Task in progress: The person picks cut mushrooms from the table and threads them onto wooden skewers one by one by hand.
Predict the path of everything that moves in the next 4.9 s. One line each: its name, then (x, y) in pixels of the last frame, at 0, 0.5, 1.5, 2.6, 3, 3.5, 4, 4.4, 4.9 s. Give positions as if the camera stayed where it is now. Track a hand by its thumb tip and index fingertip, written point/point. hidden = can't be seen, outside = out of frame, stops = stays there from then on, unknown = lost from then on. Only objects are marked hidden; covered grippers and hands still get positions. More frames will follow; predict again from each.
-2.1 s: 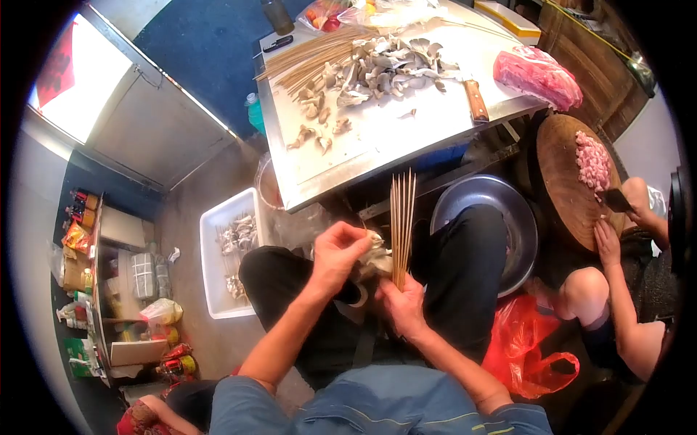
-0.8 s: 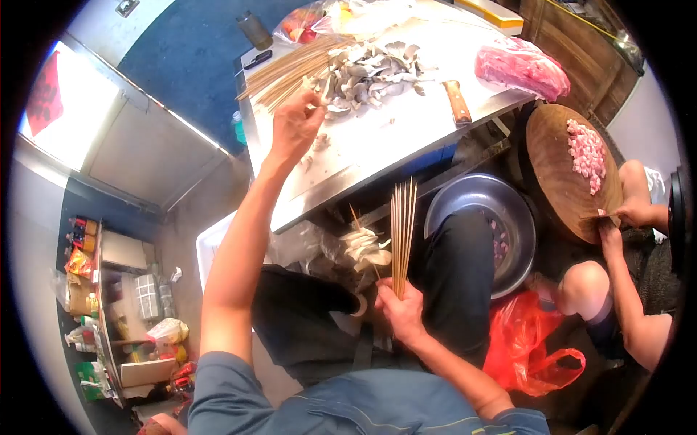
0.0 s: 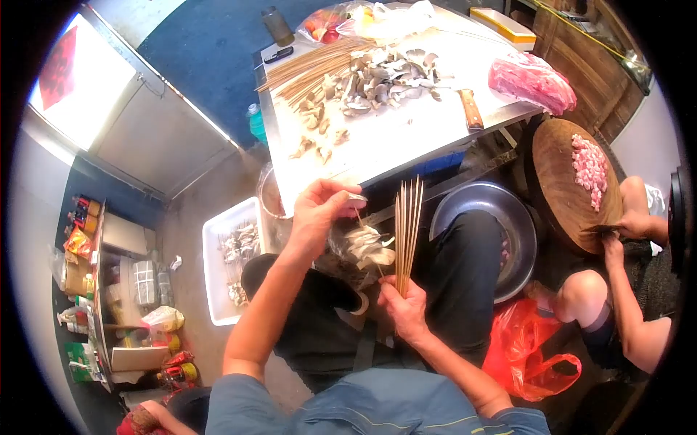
bundle of wooden skewers: (407, 237) (409, 239) (410, 237) (407, 241) (407, 241) (402, 243) (399, 238) (409, 240) (382, 255)
wooden skewer with mushrooms: (369, 247) (369, 247) (373, 242) (366, 250) (368, 252) (366, 254) (365, 249) (350, 218) (339, 221)
oyster mushroom piece: (355, 200) (367, 224) hidden hidden hidden hidden hidden hidden hidden
oyster mushroom piece: hidden hidden (307, 97) (350, 203) (350, 209) (359, 216) (360, 226) hidden hidden
left hand: (346, 190)/(346, 190) (362, 220)/(359, 219) (304, 104)/(304, 102) (348, 203)/(346, 197) (349, 210)/(344, 201) (355, 222)/(346, 222) (356, 228)/(348, 225) (332, 199)/(329, 194) (335, 225)/(339, 209)

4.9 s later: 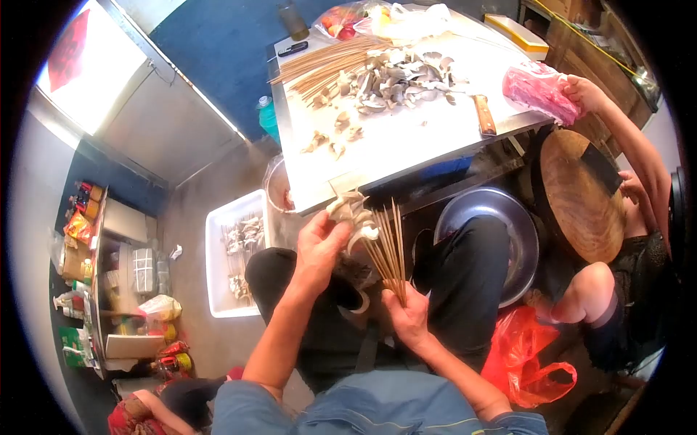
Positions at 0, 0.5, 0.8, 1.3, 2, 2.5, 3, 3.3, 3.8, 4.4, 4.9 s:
bundle of wooden skewers: (391, 254) (389, 247) (370, 252) (370, 255) (380, 253) (380, 254) (387, 252) (392, 247) (384, 252) (391, 255) (387, 247)
wooden skewer with mushrooms: (352, 217) (304, 215) (304, 220) (298, 218) (299, 220) (307, 220) (332, 235) (333, 234) (331, 248) (349, 258) (347, 261)
left hand: (348, 221)/(352, 206) (309, 217)/(304, 196) (308, 220)/(304, 203) (302, 221)/(296, 205) (303, 223)/(296, 205) (308, 225)/(301, 208) (335, 243)/(329, 220) (310, 229)/(310, 214) (312, 233)/(313, 228) (334, 242)/(337, 240) (333, 241)/(335, 237)
right hand: (388, 290)/(388, 284) (387, 291)/(381, 288) (375, 297)/(368, 294) (368, 297)/(372, 294) (368, 295)/(369, 296) (368, 296)/(368, 295) (373, 295)/(374, 295) (376, 290)/(377, 290) (374, 296)/(374, 297) (375, 298)/(376, 297) (372, 292)/(373, 292)

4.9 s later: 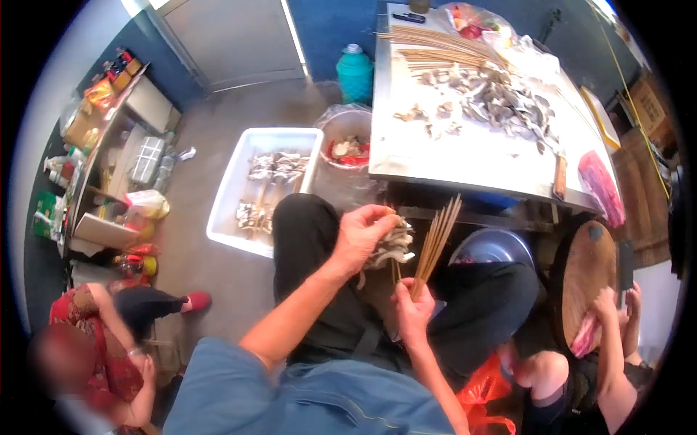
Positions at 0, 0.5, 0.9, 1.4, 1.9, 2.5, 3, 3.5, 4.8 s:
bundle of wooden skewers: (433, 248) (424, 236) (432, 233) (430, 236) (431, 240) (393, 251) (370, 246) (364, 242) (396, 243)
wooden skewer with mushrooms: (392, 244) (398, 245) (403, 254) (403, 259) (348, 176) (258, 165) (260, 159) (274, 164) hidden
left hand: (394, 219)/(396, 216) (395, 220)/(396, 218) (402, 233)/(402, 234) (402, 234)/(403, 233) (339, 168)/(331, 150) (255, 152)/(256, 143) (265, 168)/(258, 156) (269, 149)/(265, 138) (457, 78)/(461, 76)
right hand: (400, 285)/(399, 284) (403, 271)/(402, 264) (404, 267)/(399, 269) (405, 272)/(399, 272) (407, 280)/(401, 281) (385, 289)/(383, 286) (374, 278)/(369, 283) (365, 283)/(365, 280) (392, 291)/(391, 288)

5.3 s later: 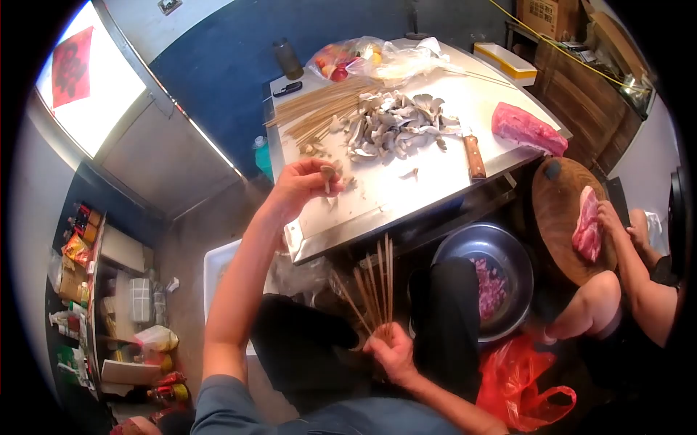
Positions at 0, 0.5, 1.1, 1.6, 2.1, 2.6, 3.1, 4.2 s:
bundle of wooden skewers: (377, 289) (395, 282) (393, 283) (400, 285) stops
wooden skewer with mushrooms: (348, 298) (366, 288) (368, 287) (370, 287) (371, 292) (376, 298) (375, 290) (373, 292)
oyster mushroom piece: hidden hidden (352, 149) (354, 231) (362, 258) (371, 272) (375, 291) (373, 294)
left hand: (328, 173)/(330, 168) (337, 177)/(337, 175) (360, 152)/(362, 150) (345, 221)/(348, 223) (353, 249)/(358, 251) (365, 269)/(366, 270) (345, 170)/(348, 168) (342, 230)/(343, 216)
right hand: (373, 339)/(374, 339) (381, 328)/(382, 328) stops

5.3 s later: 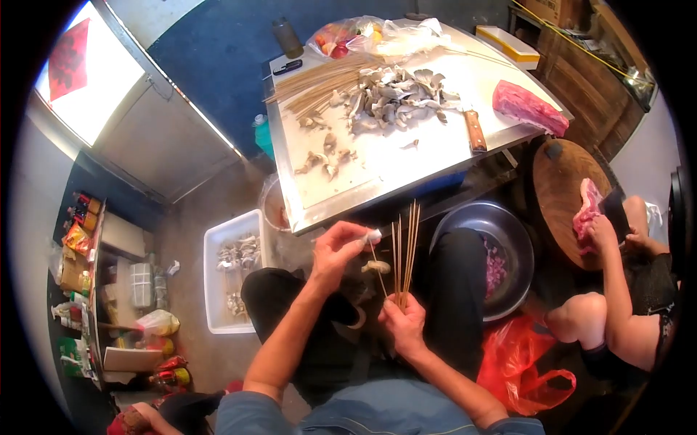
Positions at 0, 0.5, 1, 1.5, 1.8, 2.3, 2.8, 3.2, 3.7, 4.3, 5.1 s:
oyster mushroom piece: (371, 237) (372, 258) hidden hidden hidden hidden hidden hidden hidden hidden hidden
oyster mushroom piece: hidden hidden (320, 124) (351, 222) (357, 233) (374, 255) hidden hidden hidden hidden hidden
oyster mushroom piece: hidden hidden hidden hidden hidden hidden hidden (342, 184) (360, 230) (375, 250) (380, 263)
left hand: (362, 242)/(367, 235) (328, 150)/(325, 147) (323, 135)/(325, 128) (350, 219)/(348, 214) (356, 232)/(351, 225) (357, 216)/(359, 212) (361, 127)/(357, 122) (345, 184)/(343, 182) (353, 231)/(351, 229) (363, 253)/(362, 248) (377, 267)/(375, 262)

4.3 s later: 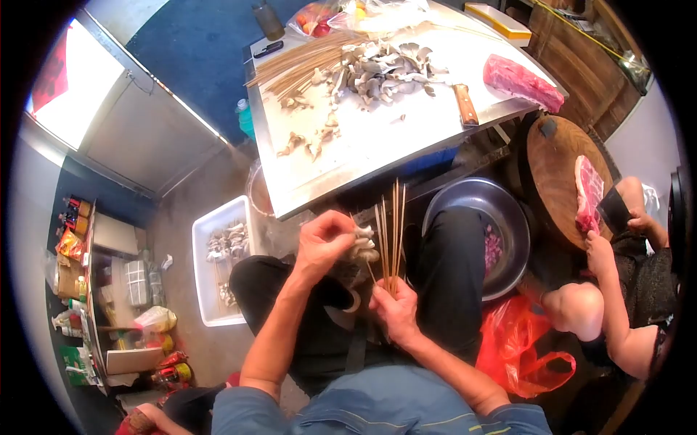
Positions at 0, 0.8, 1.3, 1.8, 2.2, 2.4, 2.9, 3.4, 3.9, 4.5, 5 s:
wooden skewer with mushrooms: (365, 250) (369, 259) (375, 260) (362, 264) stops
oyster mushroom piece: (363, 233) (369, 246) hidden hidden hidden hidden hidden hidden hidden hidden hidden
oyster mushroom piece: hidden hidden hidden hidden (295, 92) (305, 132) (343, 224) (348, 227) hidden hidden hidden
oyster mushroom piece: hidden hidden hidden hidden hidden hidden hidden hidden hidden (289, 98) (288, 125)
left hand: (350, 236)/(349, 231) (365, 250)/(363, 245) (360, 239)/(360, 233) (297, 102)/(312, 97) (295, 96)/(298, 96) (301, 129)/(306, 124) (332, 221)/(331, 218) (339, 227)/(335, 226) (310, 177)/(313, 172) (289, 97)/(284, 99) (286, 125)/(288, 114)

